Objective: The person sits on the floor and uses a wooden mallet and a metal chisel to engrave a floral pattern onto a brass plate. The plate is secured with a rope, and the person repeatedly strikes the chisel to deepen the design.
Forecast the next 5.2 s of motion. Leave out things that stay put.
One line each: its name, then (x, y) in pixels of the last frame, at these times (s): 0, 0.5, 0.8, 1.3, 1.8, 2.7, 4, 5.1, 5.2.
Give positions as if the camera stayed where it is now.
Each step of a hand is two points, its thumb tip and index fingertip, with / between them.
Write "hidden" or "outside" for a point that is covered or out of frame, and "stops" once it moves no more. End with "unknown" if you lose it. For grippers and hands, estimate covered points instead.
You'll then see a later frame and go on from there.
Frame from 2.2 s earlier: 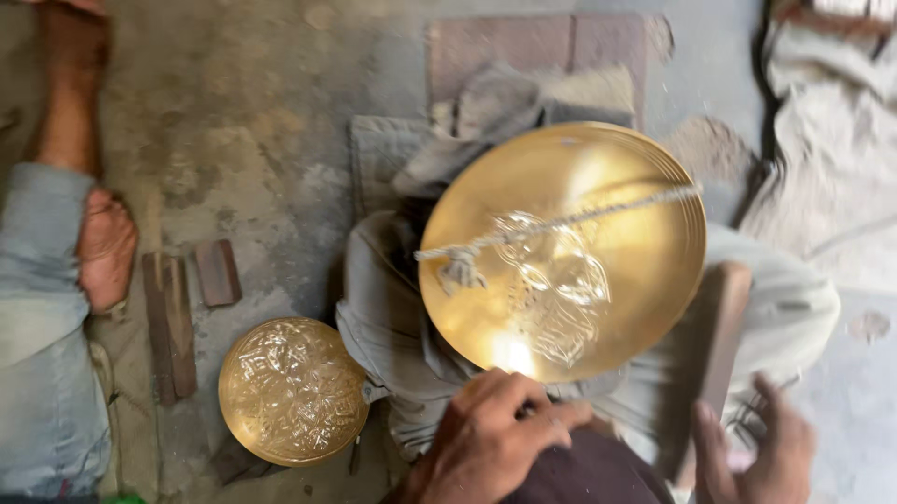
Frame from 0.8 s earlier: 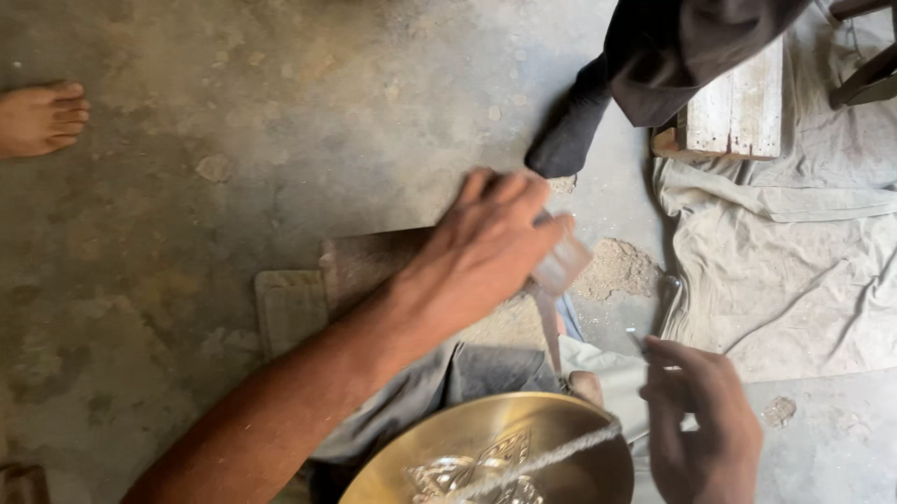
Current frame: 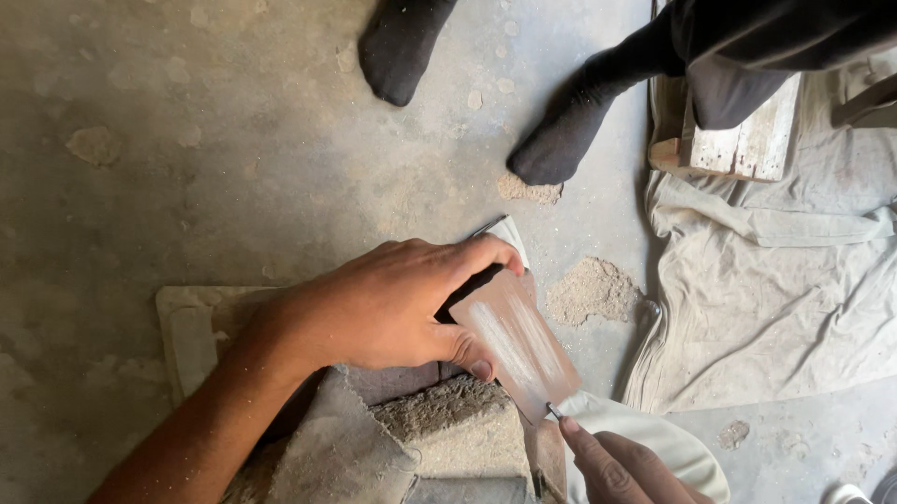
small rectangular sharpening stone: (516, 343) (502, 337) (491, 343) (493, 337) (483, 333) (502, 341) (484, 323) (500, 330) (499, 330)
thin metal chisel: (558, 414) (555, 373) hidden hidden hidden (609, 403) hidden (623, 405) (620, 406)
left hand: (493, 383)/(521, 276) (497, 374)/(529, 266) (509, 360)/(534, 248) (512, 344)/(538, 237) (517, 340)/(540, 233) (518, 353)/(543, 245) (526, 345)/(548, 237) (506, 333)/(547, 245) (506, 332)/(550, 244)
right hand: (593, 454)/(575, 423) (581, 400)/(573, 380) (573, 376)/(568, 364) (577, 364)/(570, 348) (576, 351)/(567, 337) (621, 426)/(622, 389) (573, 351)/(569, 330) (632, 431)/(633, 396) (631, 433)/(632, 399)

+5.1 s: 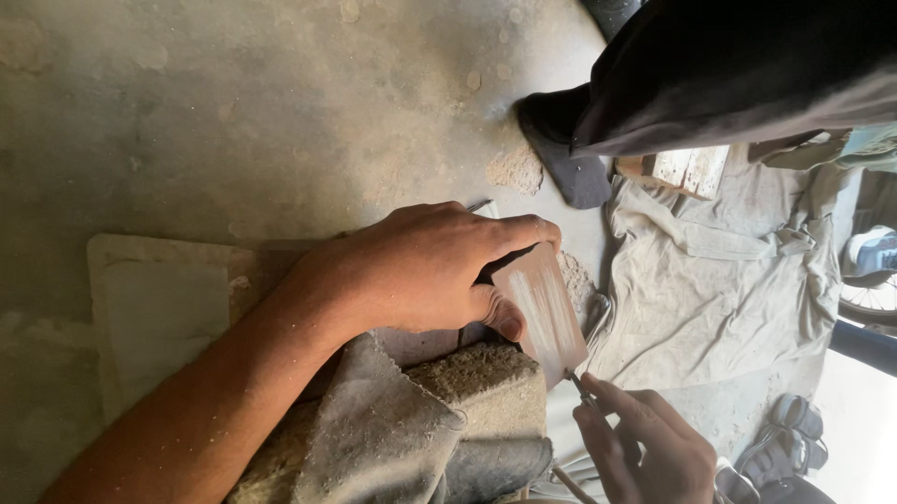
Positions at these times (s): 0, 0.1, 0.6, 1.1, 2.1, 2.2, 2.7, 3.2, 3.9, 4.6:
small rectangular sharpening stone: (541, 312) (542, 313) (543, 310) (533, 289) (542, 291) (546, 293) (372, 144) outside outside outside
thin metal chisel: (583, 391) (582, 391) (573, 374) (545, 300) (562, 352) (563, 357) (673, 408) outside outside outside
left hand: (503, 318)/(543, 238) (504, 318)/(546, 237) (506, 311)/(554, 236) (522, 328)/(545, 226) (526, 321)/(556, 220) (527, 320)/(559, 216) (344, 213)/(313, 115) (12, 446)/outside outside outside
right hand: (589, 414)/(593, 382) (590, 416)/(593, 385) (588, 376)/(594, 366) (560, 329)/(566, 314) (566, 331)/(577, 318) (562, 329)/(571, 314) (653, 420)/(678, 393) outside outside (536, 503)/(557, 468)

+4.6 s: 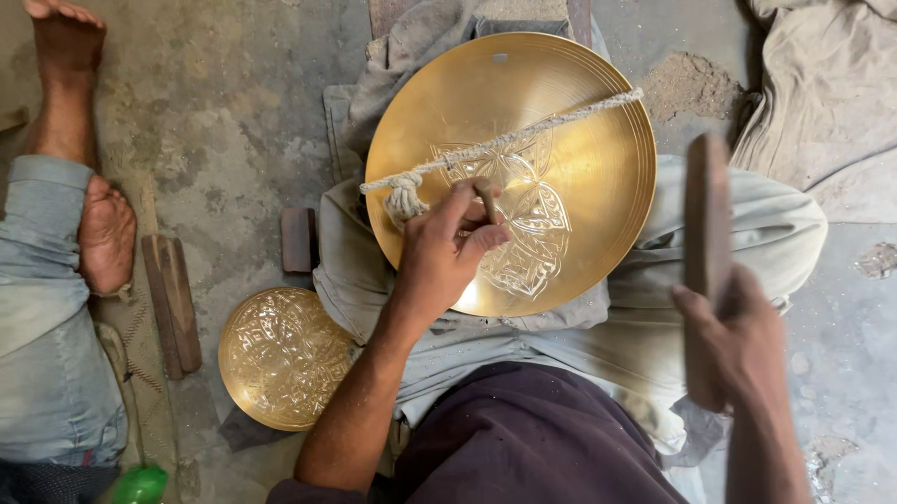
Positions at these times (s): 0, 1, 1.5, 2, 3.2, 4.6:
thin metal chisel: (488, 203) (509, 208) (509, 221) (511, 218) (519, 216) (509, 232)
wooden mallet stick: (706, 273) (708, 130) (617, 186) (629, 179) (728, 170) (670, 201)
left hand: (509, 229)/(493, 189) (518, 230)/(510, 195) (521, 232)/(514, 199) (521, 235)/(518, 201) (518, 238)/(522, 205) (510, 251)/(511, 215)
right hand: (679, 293)/(712, 275) (692, 190)/(683, 148) (709, 200)/(700, 148) (709, 206)/(694, 169) (708, 241)/(709, 185) (715, 273)/(711, 216)

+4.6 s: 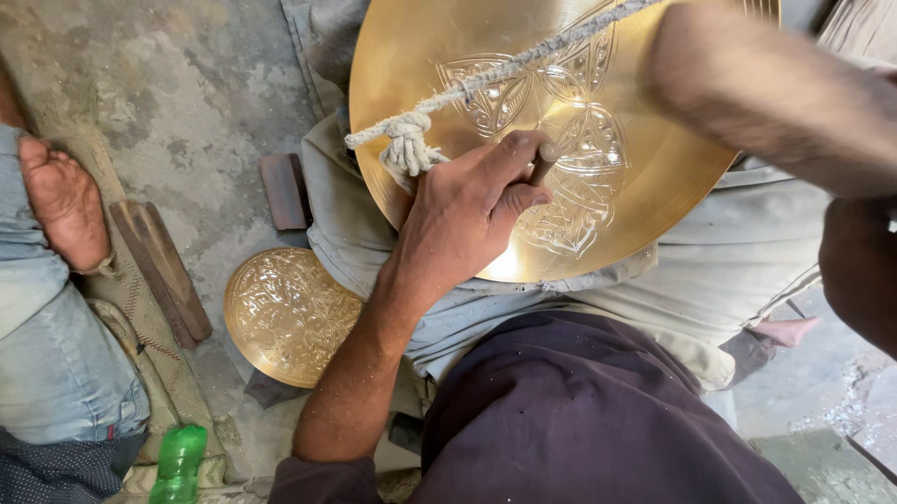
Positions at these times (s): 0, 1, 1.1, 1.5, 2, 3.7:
thin metal chisel: (541, 164) (551, 160) (555, 157) (557, 155) (558, 156) (550, 157)
wooden mallet stick: (785, 105) (725, 124) (877, 40) (884, 52) (784, 90) hidden
right hand: (808, 197)/(817, 120) (850, 151)/(798, 94) (854, 154)/(803, 99) (832, 157)/(809, 93) (798, 169)/(777, 142) unknown

